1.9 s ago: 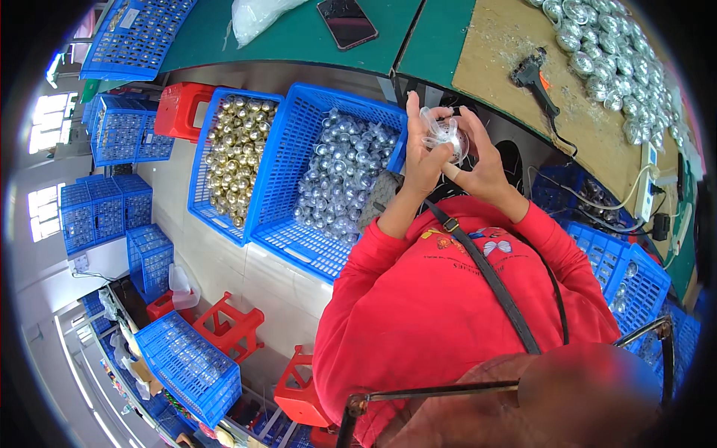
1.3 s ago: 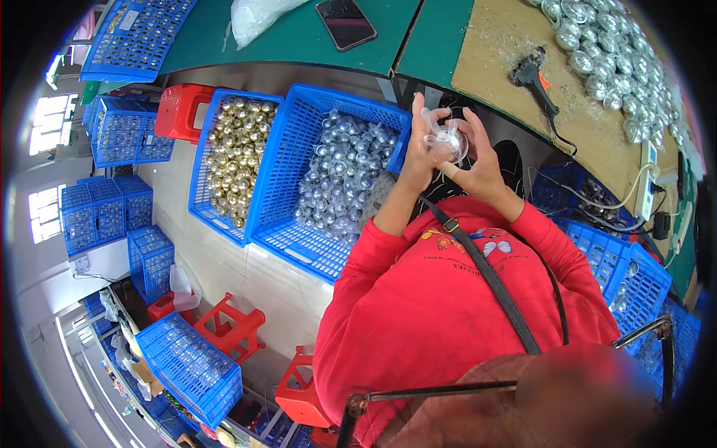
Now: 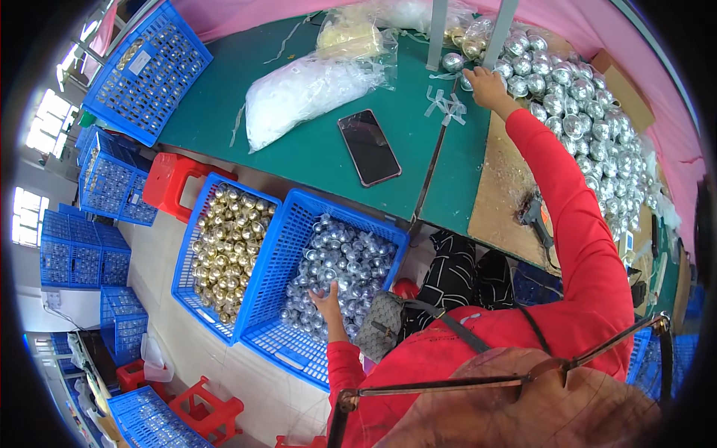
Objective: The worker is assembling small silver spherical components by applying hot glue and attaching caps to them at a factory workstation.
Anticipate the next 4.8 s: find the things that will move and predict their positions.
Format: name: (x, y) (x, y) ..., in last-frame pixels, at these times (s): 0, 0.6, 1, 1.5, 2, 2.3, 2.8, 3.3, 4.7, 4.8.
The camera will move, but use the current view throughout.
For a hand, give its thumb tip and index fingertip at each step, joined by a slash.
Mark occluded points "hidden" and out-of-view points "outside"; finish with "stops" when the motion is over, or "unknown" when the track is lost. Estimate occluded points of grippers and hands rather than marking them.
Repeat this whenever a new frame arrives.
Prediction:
silver ball ornament: (468, 81) (483, 115) (478, 199) (488, 236) (489, 245) (487, 246) (487, 257) (485, 266) (488, 255) (487, 252)
left hand: (336, 283)/(308, 290) (359, 250)/(339, 234) (451, 242)/(429, 204) (465, 250)/(453, 212) (461, 256)/(461, 222) (461, 257)/(470, 236) (459, 264)/(472, 252) (442, 267)/(457, 254) (408, 276)/(421, 243) (440, 270)/(429, 250)
right hand: (480, 90)/(470, 73) (485, 117)/(482, 100) (486, 210)/(480, 179) (493, 250)/(489, 215) (497, 255)/(493, 226) (502, 256)/(493, 229) (496, 261)/(485, 236) (497, 267)/(487, 248) (494, 265)/(496, 237) (492, 263)/(497, 234)

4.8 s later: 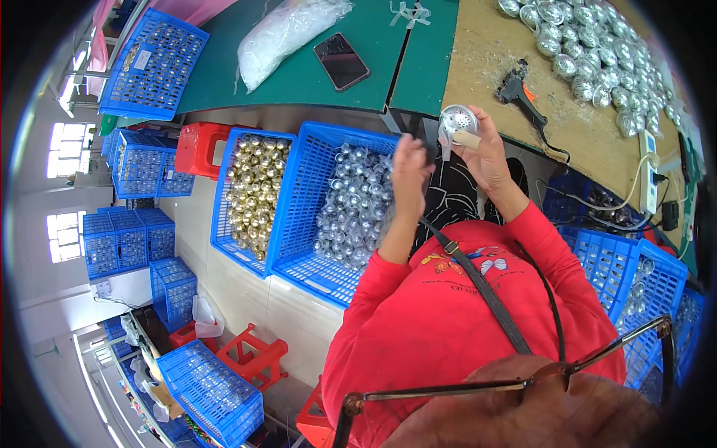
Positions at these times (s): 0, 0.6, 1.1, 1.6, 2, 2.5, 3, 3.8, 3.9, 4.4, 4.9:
silver ball ornament: (457, 124) (441, 130) (440, 132) (442, 129) (435, 128) (440, 119) (428, 117) (423, 139) (423, 140) (430, 150) (433, 151)
left hand: (416, 151)/(408, 137) (452, 153)/(423, 123) (448, 156)/(421, 125) (416, 144)/(428, 119) (402, 137)/(417, 118) (393, 134)/(404, 119) (448, 159)/(416, 104) (400, 125)/(421, 113) (401, 124)/(422, 113) (417, 130)/(433, 120) (418, 133)/(436, 126)
right hand: (462, 134)/(466, 107) (449, 150)/(453, 116) (442, 138)/(442, 115) (438, 143)/(446, 115) (433, 141)/(441, 113) (441, 118)/(443, 100) (424, 131)/(430, 100) (433, 137)/(434, 112) (444, 134)/(447, 106) (435, 150)/(435, 143) (440, 153)/(441, 151)

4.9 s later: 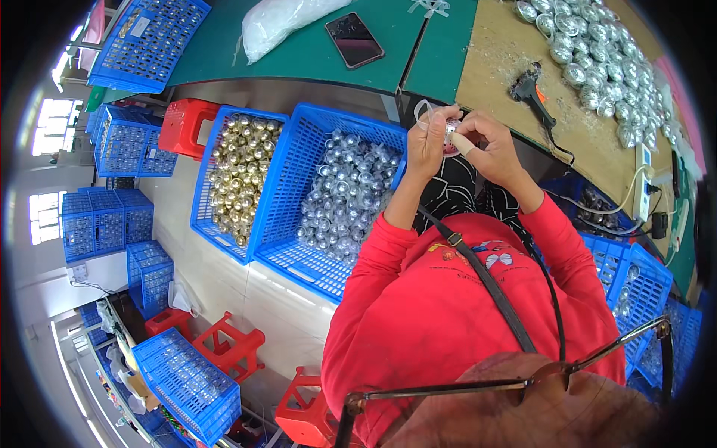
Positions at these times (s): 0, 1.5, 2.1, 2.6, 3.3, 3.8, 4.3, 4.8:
silver ball ornament: (450, 137) (459, 126) (464, 125) (464, 128) (466, 132) stops
black hot glue gun: (531, 93) (543, 117) (522, 148) (522, 147) (527, 153) (525, 159) (525, 158) (520, 164)
left hand: (439, 116)/(454, 112) (449, 101)/(462, 100) (454, 99)/(468, 98) (455, 102)/(468, 99) (459, 106)/(471, 107) stops
right hand: (458, 139)/(459, 137) (529, 142)/(530, 133) (505, 163)/(511, 162) (505, 161)/(507, 157) (508, 169)/(505, 154) (507, 174)/(505, 160) (506, 174)/(503, 162) (502, 179)/(501, 169)

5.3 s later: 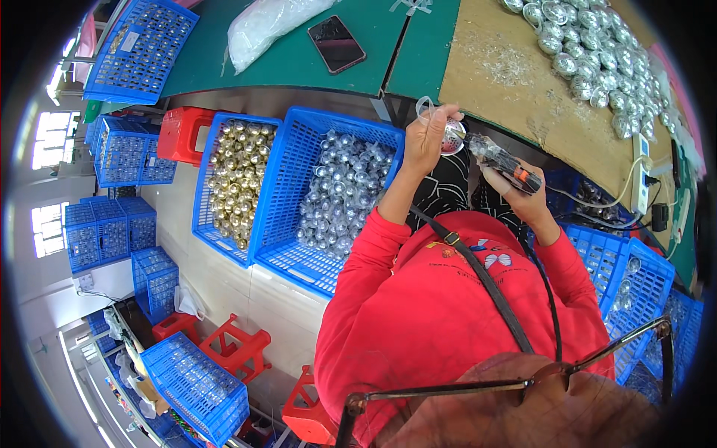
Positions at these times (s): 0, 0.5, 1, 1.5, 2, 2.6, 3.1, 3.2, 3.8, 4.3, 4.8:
silver ball ornament: (450, 138) (450, 136) (433, 132) (404, 123) (379, 128) (402, 127) (424, 135) (430, 137) (439, 142) (439, 140) (438, 149)
black hot glue gun: (504, 162) (504, 161) (525, 100) (508, 83) stops
sheer silver ribbon bow: (419, 4) (419, 4) (419, 4) (419, 4) (420, 8) (412, 86) (428, 100) (433, 101) (445, 104) (442, 141) (436, 142)
left hand: (439, 112)/(455, 110) (438, 113)/(453, 107) (418, 111)/(435, 105) (385, 105)/(405, 97) (358, 114)/(378, 104) (392, 105)/(407, 96) (404, 110)/(424, 100) (411, 111)/(429, 101) (419, 117)/(437, 109) (425, 117)/(439, 108) (427, 123)/(443, 115)
right hand: (488, 177)/(488, 166) (489, 177)/(488, 163) (523, 121)/(534, 109) (477, 36)/(486, 31) (425, 18)/(430, 16) (429, 80)/(435, 80) (451, 103)/(444, 91) (450, 109)/(445, 98) (462, 109)/(458, 104) (460, 150)/(457, 148) (448, 145)/(447, 144)

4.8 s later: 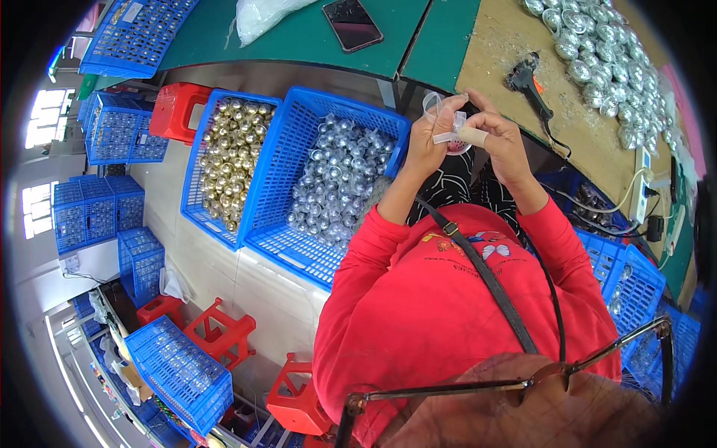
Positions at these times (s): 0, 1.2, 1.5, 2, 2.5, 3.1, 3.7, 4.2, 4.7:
sheer silver ribbon bow: (456, 130) (450, 129) (450, 132) (446, 137) (437, 126) (447, 121) (449, 126) stops
left hand: (448, 109)/(463, 104) (450, 139)/(462, 107) (449, 148)/(456, 100) (444, 152)/(442, 89) (442, 141)/(428, 86) (448, 138)/(424, 87) (444, 138)/(427, 91) (438, 126)/(429, 91) (445, 140)/(431, 98)
right hand: (468, 134)/(466, 133) (461, 137)/(467, 119) (462, 136)/(468, 102) (463, 143)/(460, 104) (444, 151)/(469, 100) (443, 151)/(474, 102) (444, 153)/(475, 106) stops

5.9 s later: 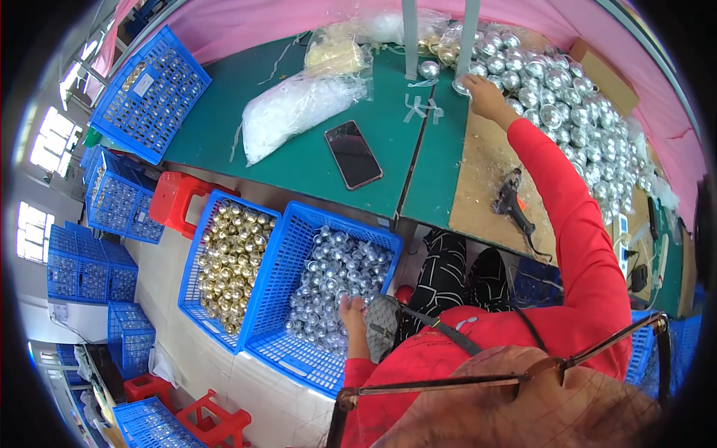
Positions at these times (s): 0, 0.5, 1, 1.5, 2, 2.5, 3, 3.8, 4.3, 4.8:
silver ball ornament: (463, 85) (461, 86) (442, 164) (452, 217) (469, 222) (469, 230) (468, 236) (462, 249) (460, 254) (461, 261)
left hand: (356, 298)/(344, 294) (367, 287)/(356, 279) (437, 214)/(397, 174) (453, 236)/(421, 199) (423, 245)/(411, 217) (461, 252)/(446, 218) (449, 249)/(446, 225) (439, 253)/(438, 231) (436, 252)/(437, 231) (427, 247)/(425, 222)
right hand: (474, 98)/(461, 78) (463, 98)/(458, 87) (449, 153)/(447, 146) (457, 222)/(451, 194) (474, 219)/(465, 204) (466, 239)/(466, 212) (469, 236)/(468, 213) (466, 244)/(460, 225) (464, 260)/(456, 233) (455, 275)/(456, 240)

